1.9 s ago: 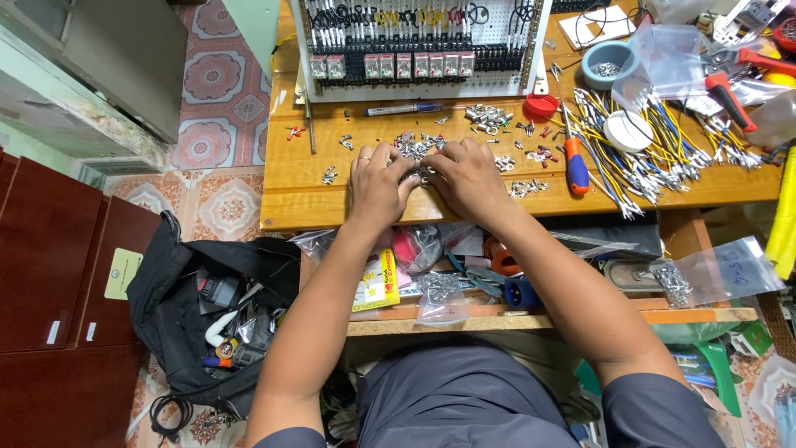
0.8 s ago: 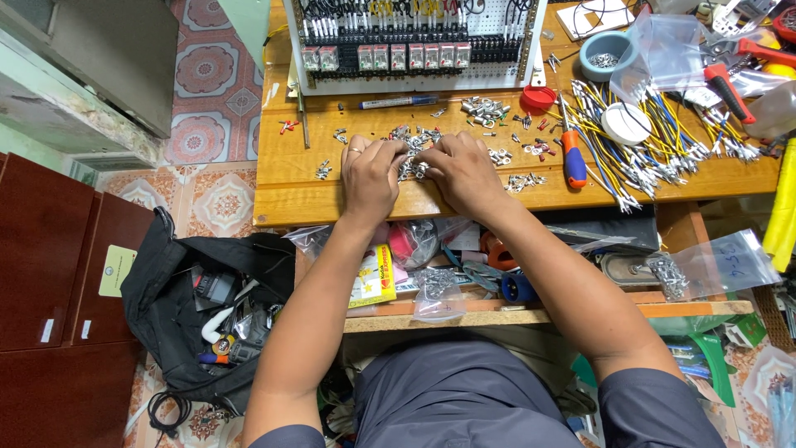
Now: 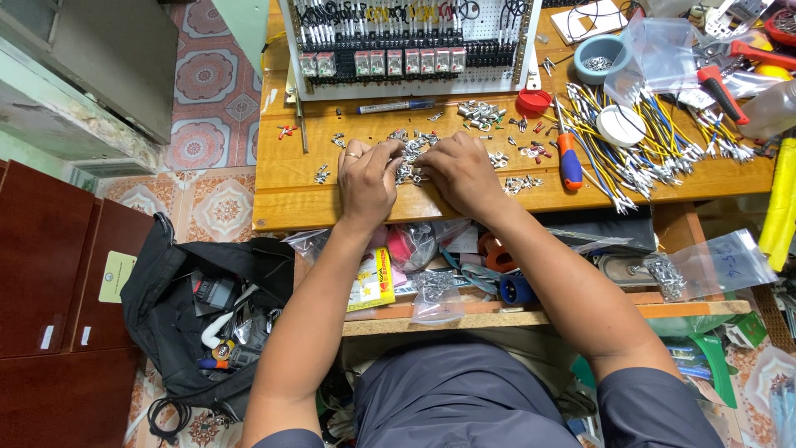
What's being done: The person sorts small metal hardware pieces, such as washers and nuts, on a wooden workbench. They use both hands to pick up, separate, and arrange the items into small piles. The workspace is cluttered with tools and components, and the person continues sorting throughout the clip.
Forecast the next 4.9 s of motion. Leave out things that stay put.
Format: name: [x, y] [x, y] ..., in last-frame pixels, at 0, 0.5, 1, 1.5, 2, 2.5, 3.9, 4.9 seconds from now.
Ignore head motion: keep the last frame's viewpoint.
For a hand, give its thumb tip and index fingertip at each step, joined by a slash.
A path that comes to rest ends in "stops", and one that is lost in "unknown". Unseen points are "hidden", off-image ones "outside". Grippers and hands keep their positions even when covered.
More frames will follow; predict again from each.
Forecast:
left hand: [400, 158]/[402, 148] [415, 162]/[416, 152] [422, 168]/[425, 161] [374, 152]/[371, 145] [335, 204]/[335, 201] [371, 189]/[372, 181] [412, 173]/[413, 169] [314, 168]/[314, 165]
right hand: [423, 168]/[420, 163] [432, 164]/[431, 159] [432, 162]/[431, 158] [444, 155]/[444, 136] [446, 157]/[446, 134] [421, 192]/[419, 181] [438, 175]/[438, 174] [450, 170]/[450, 163]

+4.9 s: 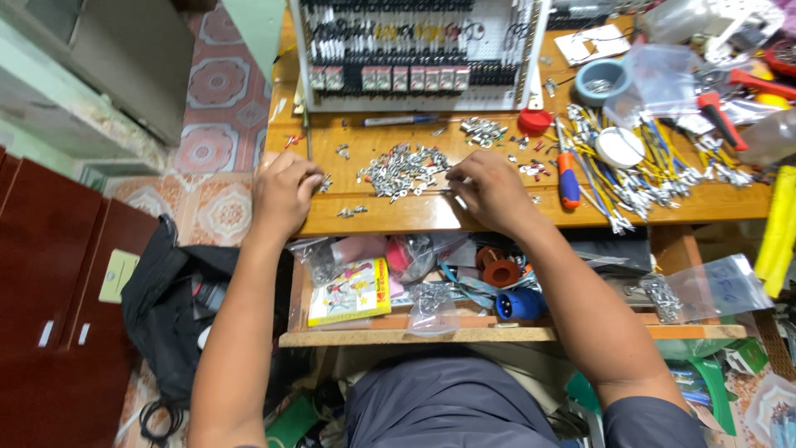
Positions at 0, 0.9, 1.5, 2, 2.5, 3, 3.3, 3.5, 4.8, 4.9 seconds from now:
small silver pin terminal: hidden hidden hidden hidden [419, 206] [427, 192] [356, 171] [321, 180] hidden hidden
left hand: [320, 178]/[320, 176] [400, 191]/[405, 181] [402, 186]/[405, 183] [338, 205]/[340, 203] [412, 208]/[413, 188] [421, 196]/[423, 189] [345, 170]/[349, 167] [313, 181]/[314, 177] [420, 188]/[419, 180] [416, 186]/[414, 179]
right hand: [452, 186]/[452, 179] [430, 192]/[424, 187] [443, 184]/[438, 182] [433, 197]/[434, 194] [438, 190]/[428, 184] [468, 162]/[460, 151] [483, 150]/[472, 148] [455, 176]/[452, 165] [440, 191]/[441, 183] [447, 182]/[446, 176]

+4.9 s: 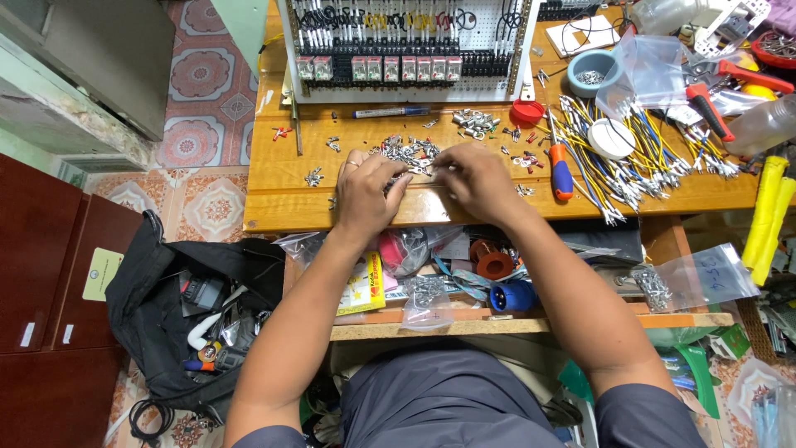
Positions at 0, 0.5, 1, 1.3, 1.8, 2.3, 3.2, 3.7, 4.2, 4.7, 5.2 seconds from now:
pile of small metal terminals: [407, 156] [407, 156] [408, 156] [412, 155] [418, 155] [419, 152] [391, 163] [391, 163] [416, 153] [405, 152] [403, 150]
left hand: [408, 178]/[406, 170] [434, 196]/[435, 188] [403, 178]/[405, 165] [413, 177]/[413, 171] [424, 176]/[422, 166] [425, 173]/[424, 172] [284, 177]/[285, 172] [368, 179]/[371, 162] [413, 180]/[409, 178] [430, 179]/[431, 176] [422, 172]/[428, 165]
right hand: [440, 174]/[438, 167] [498, 160]/[493, 152] [455, 172]/[451, 163] [433, 177]/[437, 172] [444, 172]/[446, 169] [443, 172]/[445, 172] [429, 211]/[432, 208] [431, 189]/[425, 176] [445, 176]/[447, 171] [498, 174]/[491, 159] [522, 178]/[516, 173]

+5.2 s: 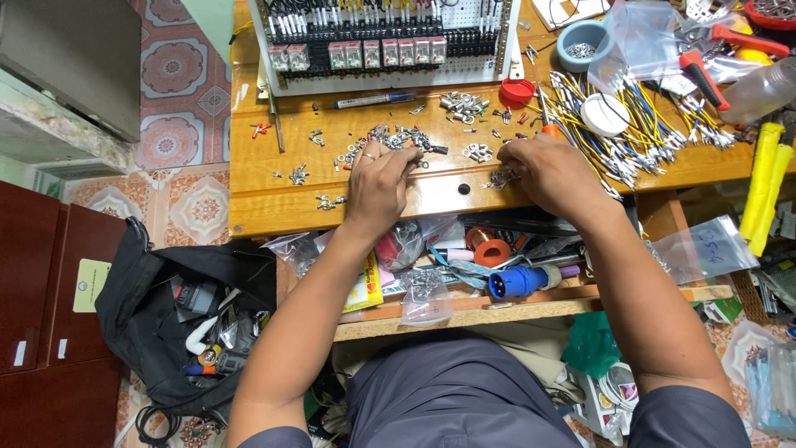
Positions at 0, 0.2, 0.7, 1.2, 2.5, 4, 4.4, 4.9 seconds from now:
pile of small metal terminals: [391, 142] [391, 142] [382, 144] [389, 150] [390, 149] [337, 187] stops
small silver pin terminal: hidden hidden hidden hidden hidden [423, 164] [309, 120] [293, 181]
left hand: [412, 163]/[417, 156] [414, 165]/[418, 154] [409, 162]/[414, 149] [368, 149]/[387, 140] [406, 165]/[408, 164] [421, 165]/[421, 158] [304, 119]/[308, 114] [288, 185]/[289, 179]
right hand: [516, 163]/[510, 158] [479, 168]/[472, 160] [438, 155]/[433, 160] [488, 139]/[493, 136] [429, 164]/[433, 165] [429, 160]/[430, 162] [425, 160]/[421, 146] [404, 163]/[403, 155]

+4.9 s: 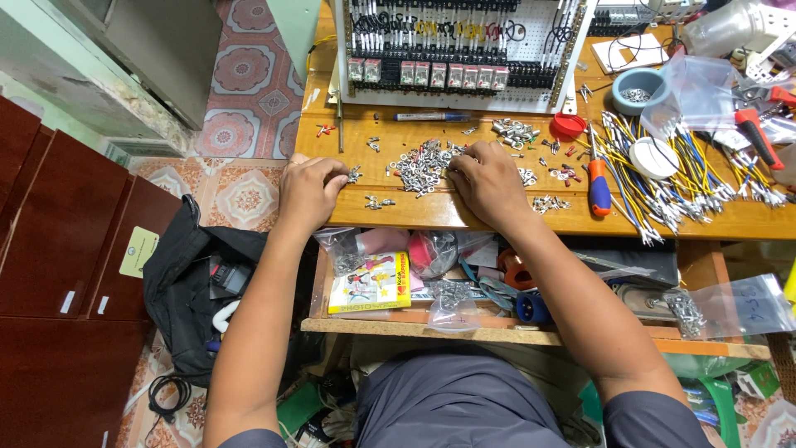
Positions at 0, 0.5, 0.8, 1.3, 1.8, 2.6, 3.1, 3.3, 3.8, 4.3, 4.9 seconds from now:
pile of small metal terminals: [422, 167] [422, 167] [422, 167] [452, 158] [426, 164] [426, 164] [461, 160] [466, 158] hidden hidden [433, 157]
left hand: [344, 179]/[347, 173] [366, 167]/[367, 159] [415, 165]/[418, 152] [441, 164]/[447, 153] [399, 139]/[403, 140] [377, 136]/[385, 123] [456, 165]/[451, 160] [454, 156]/[450, 158] [470, 164]/[465, 159] [469, 169]/[471, 154] [334, 160]/[339, 157]
right hand: [453, 173]/[454, 166] [450, 168]/[453, 161] [452, 165]/[460, 162] [454, 166]/[464, 161] [466, 155]/[467, 155] [469, 173]/[470, 169] [483, 160]/[478, 152] [485, 162]/[480, 148] [474, 163]/[472, 146] [479, 158]/[479, 148] [488, 148]/[486, 145]

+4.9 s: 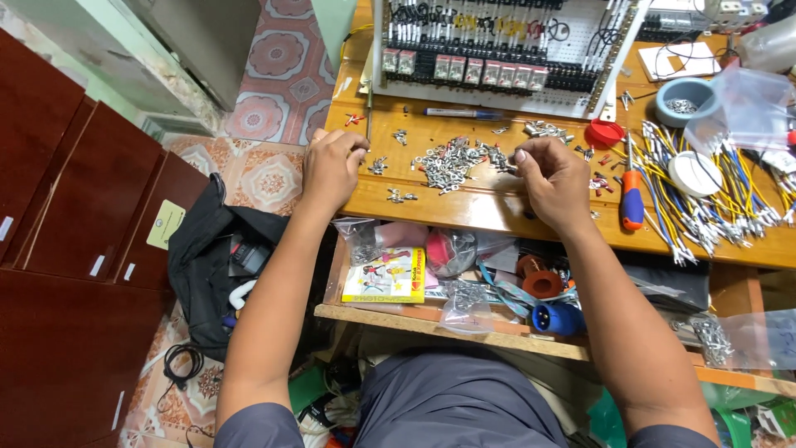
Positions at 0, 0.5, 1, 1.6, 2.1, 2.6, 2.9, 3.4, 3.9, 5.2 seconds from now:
pile of small metal terminals: [451, 163] [451, 163] [451, 163] [451, 163] [451, 163] [476, 158] [474, 154] [472, 154] [475, 154] [481, 160]
small silver metal connector: [512, 159] [500, 169] [490, 180] [492, 178] [567, 153] hidden hidden hidden hidden hidden
left hand: [361, 152]/[366, 149] [392, 144]/[407, 136] [487, 197]/[496, 170] [485, 189]/[491, 173] [478, 167]/[471, 168] [467, 169]/[469, 157] [492, 191]/[491, 160] [485, 190]/[487, 169] [483, 190]/[484, 172] [479, 178]/[486, 157]
right hand: [520, 152]/[518, 149] [505, 165]/[495, 162] [496, 178]/[489, 184] [505, 172]/[490, 168] [567, 162]/[570, 154] [531, 171]/[532, 160] [503, 171]/[500, 155] [496, 174]/[497, 157] [494, 175]/[498, 169] [572, 123]/[571, 120]

